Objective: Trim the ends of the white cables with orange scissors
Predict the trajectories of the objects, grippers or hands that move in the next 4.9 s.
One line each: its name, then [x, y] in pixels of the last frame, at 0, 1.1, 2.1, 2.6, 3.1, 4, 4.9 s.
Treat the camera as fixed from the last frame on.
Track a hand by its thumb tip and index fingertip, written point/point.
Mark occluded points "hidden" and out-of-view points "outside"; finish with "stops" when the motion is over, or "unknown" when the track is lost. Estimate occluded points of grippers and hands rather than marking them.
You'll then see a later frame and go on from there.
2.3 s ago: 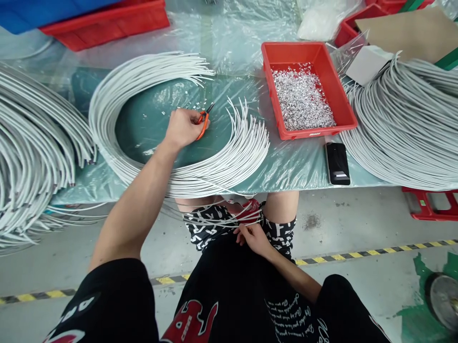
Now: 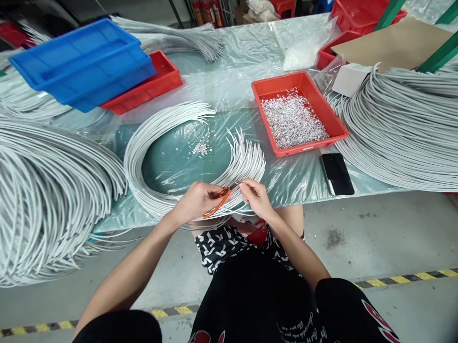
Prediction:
orange-handled scissors: [223, 196] [223, 205] [222, 194] [223, 192] [222, 189] [191, 145] [182, 145]
white cable: [243, 205] [243, 211] [242, 208] [242, 211] [242, 211] [238, 211] [238, 213]
left hand: [232, 197]/[213, 205] [233, 204]/[209, 211] [234, 195]/[226, 197] [238, 192]/[231, 195] [241, 192]/[232, 194] [202, 144]/[196, 151] [198, 141]/[188, 146]
right hand: [240, 183]/[235, 191] [239, 190]/[237, 197] [241, 189]/[235, 196] [236, 192]/[234, 199] stops

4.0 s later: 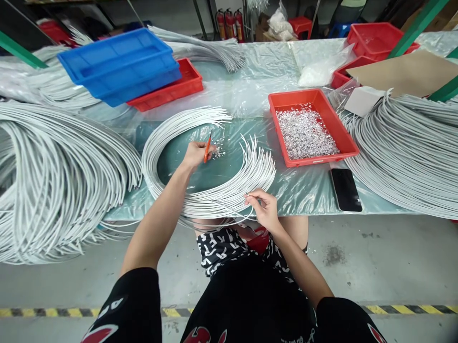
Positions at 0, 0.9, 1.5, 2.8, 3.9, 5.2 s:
orange-handled scissors: [208, 147] [200, 147] [200, 146] [195, 144] [197, 144] [201, 144]
white cable: [248, 215] [247, 217] [247, 218] [247, 216] [248, 217] [239, 255]
left hand: [218, 147]/[211, 153] [215, 144]/[205, 147] [214, 144]/[203, 148] [208, 138]/[202, 146] [209, 141]/[203, 145] [213, 143]/[209, 147]
right hand: [248, 197]/[245, 200] [248, 198]/[245, 203] [247, 199]/[244, 202] [253, 195]/[250, 190] [254, 195]/[253, 188] [251, 237]/[251, 236]

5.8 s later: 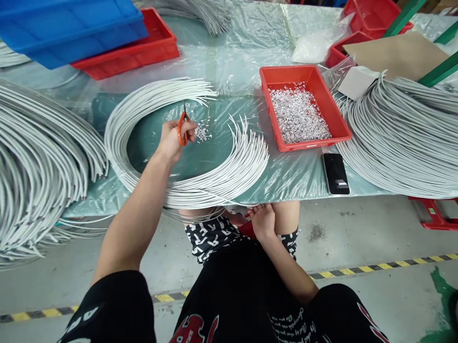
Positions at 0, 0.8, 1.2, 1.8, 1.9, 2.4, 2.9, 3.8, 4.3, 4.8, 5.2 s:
orange-handled scissors: [182, 125] [184, 127] [185, 128] [188, 129] [190, 130] [191, 130] [206, 141] [236, 163] stops
white cable: [242, 205] [230, 222] [223, 217] hidden hidden hidden hidden hidden hidden hidden hidden
white cable: hidden hidden hidden hidden [259, 167] [264, 149] [262, 164] [264, 168] stops
left hand: [196, 125]/[191, 128] [201, 124]/[192, 132] [202, 126]/[195, 132] [201, 130]/[197, 134] stops
right hand: [264, 197]/[260, 201] [244, 214]/[240, 219] [225, 222]/[223, 239] [256, 186]/[260, 201] [259, 159]/[263, 169] [261, 138]/[259, 140] [258, 143]/[252, 152] [256, 148]/[248, 158] stops

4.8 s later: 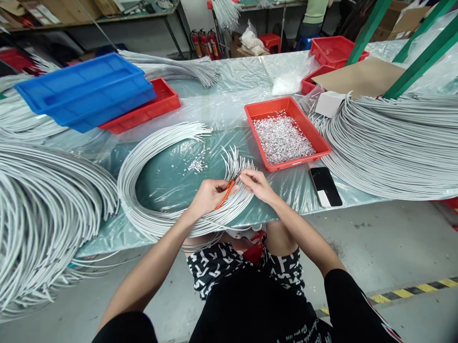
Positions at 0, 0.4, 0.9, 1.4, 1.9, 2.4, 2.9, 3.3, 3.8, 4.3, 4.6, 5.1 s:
orange-handled scissors: [228, 191] [227, 190] [228, 190] [226, 193] [229, 193] [223, 185] [222, 185] [219, 184] [220, 182] [223, 182] stops
left hand: [239, 189]/[222, 198] [236, 190]/[222, 197] [239, 189]/[220, 196] [237, 193]/[217, 200] [241, 191]/[222, 201] [237, 187]/[230, 187] [240, 184]/[231, 189] [238, 181]/[229, 189] [238, 180]/[230, 187] [241, 180]/[235, 185] [240, 183]/[236, 181] [239, 182]/[235, 181]
right hand: [240, 175]/[237, 183] [239, 175]/[236, 184] [240, 175]/[238, 183] [237, 180]/[238, 184] [241, 177]/[241, 186] [239, 179]/[238, 189] [236, 183]/[236, 190] [235, 186]/[233, 188] [235, 184]/[233, 186] [241, 177]/[239, 187] stops

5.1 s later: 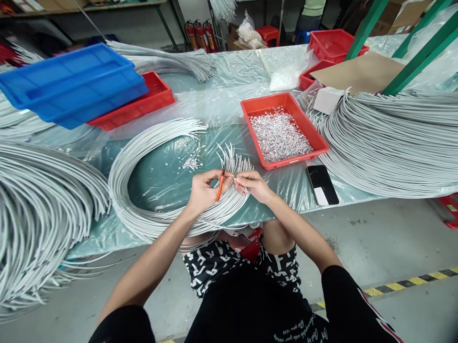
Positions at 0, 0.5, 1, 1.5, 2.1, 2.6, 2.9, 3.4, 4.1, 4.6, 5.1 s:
orange-handled scissors: [220, 184] [192, 157] [183, 159] [185, 157] [189, 160] [190, 160] stops
white cable: [248, 193] [248, 193] [247, 213] [231, 238] hidden hidden hidden hidden hidden hidden hidden
left hand: [234, 181]/[231, 180] [202, 159]/[201, 159] [190, 158]/[184, 164] [190, 157]/[185, 164] [194, 158]/[189, 166] [194, 160]/[190, 167] stops
right hand: [236, 178]/[237, 188] [235, 179]/[232, 186] [247, 186]/[248, 196] [242, 234]/[244, 240] [243, 238]/[239, 244] [262, 187]/[258, 181] [255, 189]/[257, 186] [256, 185]/[257, 180] [309, 181]/[331, 165] [246, 180]/[256, 186] [249, 179]/[256, 185]

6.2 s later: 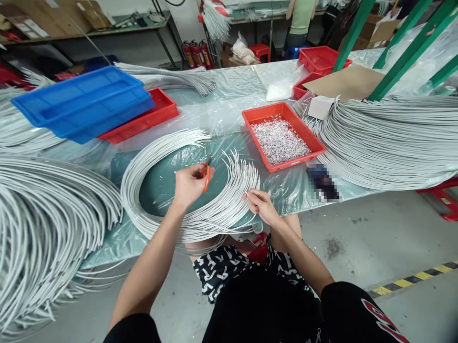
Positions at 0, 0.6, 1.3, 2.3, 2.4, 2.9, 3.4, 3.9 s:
orange-handled scissors: [207, 175] [232, 210] [234, 210] [234, 213] [235, 210] [239, 203] stops
left hand: [213, 171]/[206, 179] [241, 207]/[222, 214] [244, 207]/[224, 214] [243, 210]/[223, 218] [242, 209]/[224, 217] [252, 202]/[247, 201] [251, 200]/[245, 201] [248, 198]/[242, 202]
right hand: [248, 193]/[245, 201] [248, 194]/[243, 202] [247, 195]/[243, 204] [251, 198]/[248, 209] [254, 195]/[253, 208] [251, 197]/[249, 209] [249, 197]/[248, 202] [249, 198]/[248, 206]

